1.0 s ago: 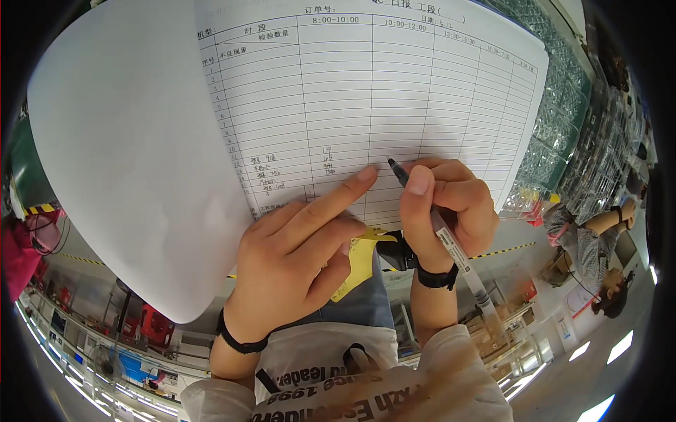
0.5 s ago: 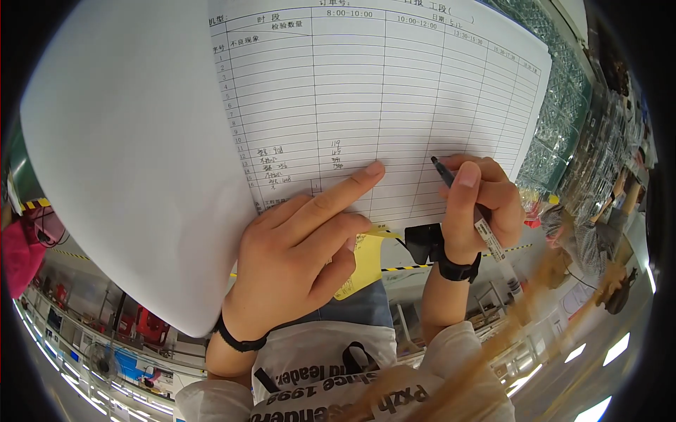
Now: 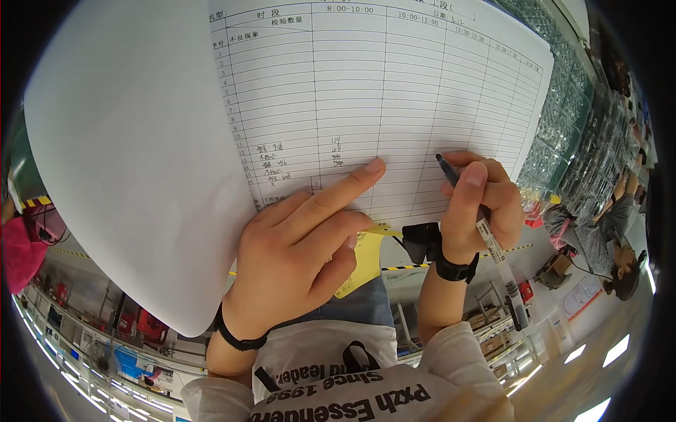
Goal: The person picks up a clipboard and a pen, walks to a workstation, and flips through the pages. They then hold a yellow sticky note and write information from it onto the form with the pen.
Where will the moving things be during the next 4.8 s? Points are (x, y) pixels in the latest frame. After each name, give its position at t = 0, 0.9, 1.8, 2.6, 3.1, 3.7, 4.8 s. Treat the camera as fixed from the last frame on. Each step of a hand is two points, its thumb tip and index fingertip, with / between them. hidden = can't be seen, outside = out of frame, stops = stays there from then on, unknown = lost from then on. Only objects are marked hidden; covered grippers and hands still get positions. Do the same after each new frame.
black pen with clear barrel: (484, 226) (486, 225) (484, 230) (488, 230) (463, 264) (337, 277) (348, 273)
yellow sticky note: (361, 260) (365, 255) (361, 257) (351, 262) (297, 270) (263, 257) (274, 253)
left hand: (331, 237)/(352, 228) (332, 233)/(354, 225) (329, 234)/(350, 225) (321, 243)/(343, 232) (256, 263)/(279, 248) (228, 240)/(251, 227) (238, 234)/(261, 223)
right hand: (464, 160)/(471, 195) (467, 159)/(478, 197) (464, 164)/(477, 201) (470, 160)/(478, 203) (440, 231)/(465, 230) (305, 200)/(334, 235) (323, 195)/(347, 233)

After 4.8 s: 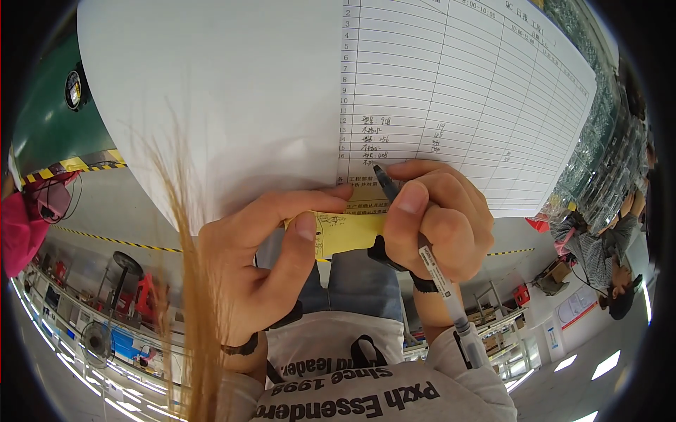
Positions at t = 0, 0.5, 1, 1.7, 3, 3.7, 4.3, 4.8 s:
black pen with clear barrel: (428, 257) (432, 257) (434, 257) (492, 258) (555, 228) (555, 227) (554, 226) (548, 222)
yellow sticky note: (345, 234) hidden hidden (357, 236) (489, 226) (482, 219) (480, 226) (482, 229)
right hand: (408, 177)/(428, 217) (404, 177)/(429, 221) (407, 178)/(431, 220) (475, 202)/(487, 220) (548, 174)/(545, 202) (543, 172)/(543, 201) (539, 177)/(548, 196) (534, 171)/(549, 189)

